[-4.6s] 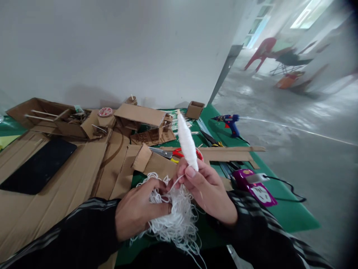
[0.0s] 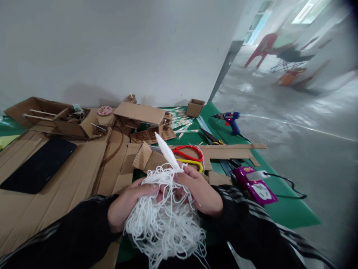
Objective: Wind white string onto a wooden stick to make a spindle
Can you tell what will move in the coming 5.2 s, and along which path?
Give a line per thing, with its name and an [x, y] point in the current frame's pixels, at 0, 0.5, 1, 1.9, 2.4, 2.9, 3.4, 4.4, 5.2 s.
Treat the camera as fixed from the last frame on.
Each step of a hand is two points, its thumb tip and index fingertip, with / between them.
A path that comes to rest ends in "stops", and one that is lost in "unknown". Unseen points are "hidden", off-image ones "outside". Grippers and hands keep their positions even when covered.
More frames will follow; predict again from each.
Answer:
wooden stick wound with white string: [169, 156] [171, 156] [172, 153] [176, 151] [167, 161] [171, 156] [177, 152] [182, 152] [179, 149]
tangled bundle of white string: [165, 217] [166, 219] [166, 219] [168, 219] [168, 224] [167, 217] [167, 217] [167, 215] [165, 211]
left hand: [162, 186]/[163, 192] [171, 192]/[170, 190] [168, 188]/[172, 192] [172, 192]/[174, 186] [176, 201]/[167, 203] unknown
right hand: [169, 176]/[171, 175] [170, 177]/[172, 176] [173, 175]/[175, 180] [176, 173]/[175, 172] [169, 185]/[167, 182] [171, 178]/[170, 178] [173, 177]/[174, 175] [181, 181]/[178, 176] [180, 158]/[177, 167]

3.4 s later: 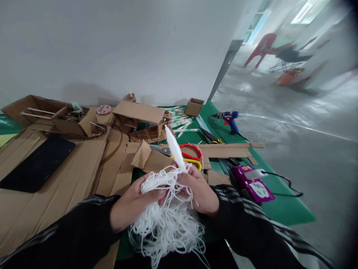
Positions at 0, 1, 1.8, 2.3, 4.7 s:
wooden stick wound with white string: [176, 151] [181, 151] [178, 147] [179, 141] [182, 178]
left hand: [170, 190]/[165, 188] [162, 185]/[160, 177] [161, 189]/[156, 172] [166, 203]/[158, 191] unknown
right hand: [173, 176]/[174, 174] [180, 180]/[177, 175] [180, 156]/[176, 165] [175, 152]/[175, 155] [183, 175]/[180, 180]

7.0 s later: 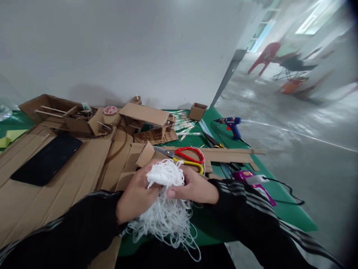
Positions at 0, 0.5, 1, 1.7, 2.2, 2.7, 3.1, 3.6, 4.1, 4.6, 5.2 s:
wooden stick wound with white string: [162, 176] [175, 163] [166, 174] [116, 156] [129, 159] [159, 148] [159, 152] [151, 161] [149, 163] [149, 162] [138, 207]
tangled bundle of white string: [165, 209] [171, 202] [174, 210] [166, 199] [169, 197] [173, 207] stops
left hand: [166, 181]/[171, 167] [163, 186]/[153, 151] [172, 186]/[174, 174] [108, 149]/[123, 150] [117, 141]/[132, 150] [159, 158]/[166, 168] [172, 185]/[161, 209] [161, 169]/[162, 183] [162, 167]/[158, 165] [161, 168]/[158, 161] [162, 206]/[155, 197]
right hand: [174, 193]/[162, 182] [180, 174]/[177, 179] [179, 191]/[172, 189] [173, 168]/[171, 175] [197, 166]/[197, 155] [175, 167]/[176, 177] [179, 164]/[181, 170] [176, 173]/[176, 170] [174, 172]/[173, 170] [174, 173]/[174, 171] [176, 193]/[173, 194]

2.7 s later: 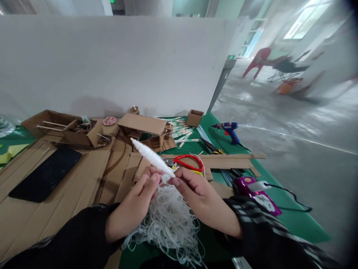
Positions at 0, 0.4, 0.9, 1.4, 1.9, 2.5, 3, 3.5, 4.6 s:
wooden stick wound with white string: [156, 160] [156, 163] [148, 173] [146, 175] [146, 173] [136, 223] [138, 232] hidden [148, 237]
long folded cardboard strip: [147, 167] [147, 167] [147, 167] [147, 167] [147, 167] [147, 167] [147, 167] [156, 177] [153, 169]
left hand: [155, 170]/[163, 180] [169, 198]/[159, 224] [158, 181]/[159, 196] [159, 179]/[156, 176] [158, 179]/[155, 172] [160, 221]/[154, 211] [164, 227]/[158, 222] unknown
right hand: [172, 179]/[173, 189] [177, 175]/[179, 181] [173, 185]/[173, 181] [172, 183]/[171, 181] [172, 184]/[172, 182] [174, 206]/[171, 207] [169, 170]/[171, 169] [163, 176]/[165, 172] [171, 168]/[158, 163]

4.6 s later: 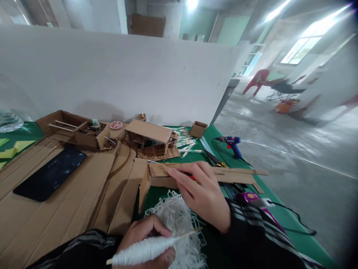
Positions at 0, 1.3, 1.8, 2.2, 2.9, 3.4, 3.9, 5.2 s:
wooden stick wound with white string: [151, 248] [161, 178] [161, 178] [166, 171] [166, 171] [163, 173] [160, 181] [166, 181]
tangled bundle of white string: [176, 228] [174, 221] [178, 230] [180, 230] [179, 226] [179, 234] [178, 236] [182, 240]
long folded cardboard strip: [165, 177] [177, 172] stops
left hand: [171, 251]/[166, 241] [159, 198]/[160, 188] [167, 208]/[155, 209] [162, 208]/[158, 202] [159, 198]/[147, 206] [166, 204]/[160, 199] [166, 196]/[165, 200] [160, 214]/[163, 222]
right hand: [179, 177]/[167, 171] [176, 188]/[174, 190] [167, 207]/[172, 196] [170, 195]/[172, 193] [172, 192]/[173, 193] [170, 206]/[172, 193] [175, 208]/[173, 208] [173, 204]/[176, 200]

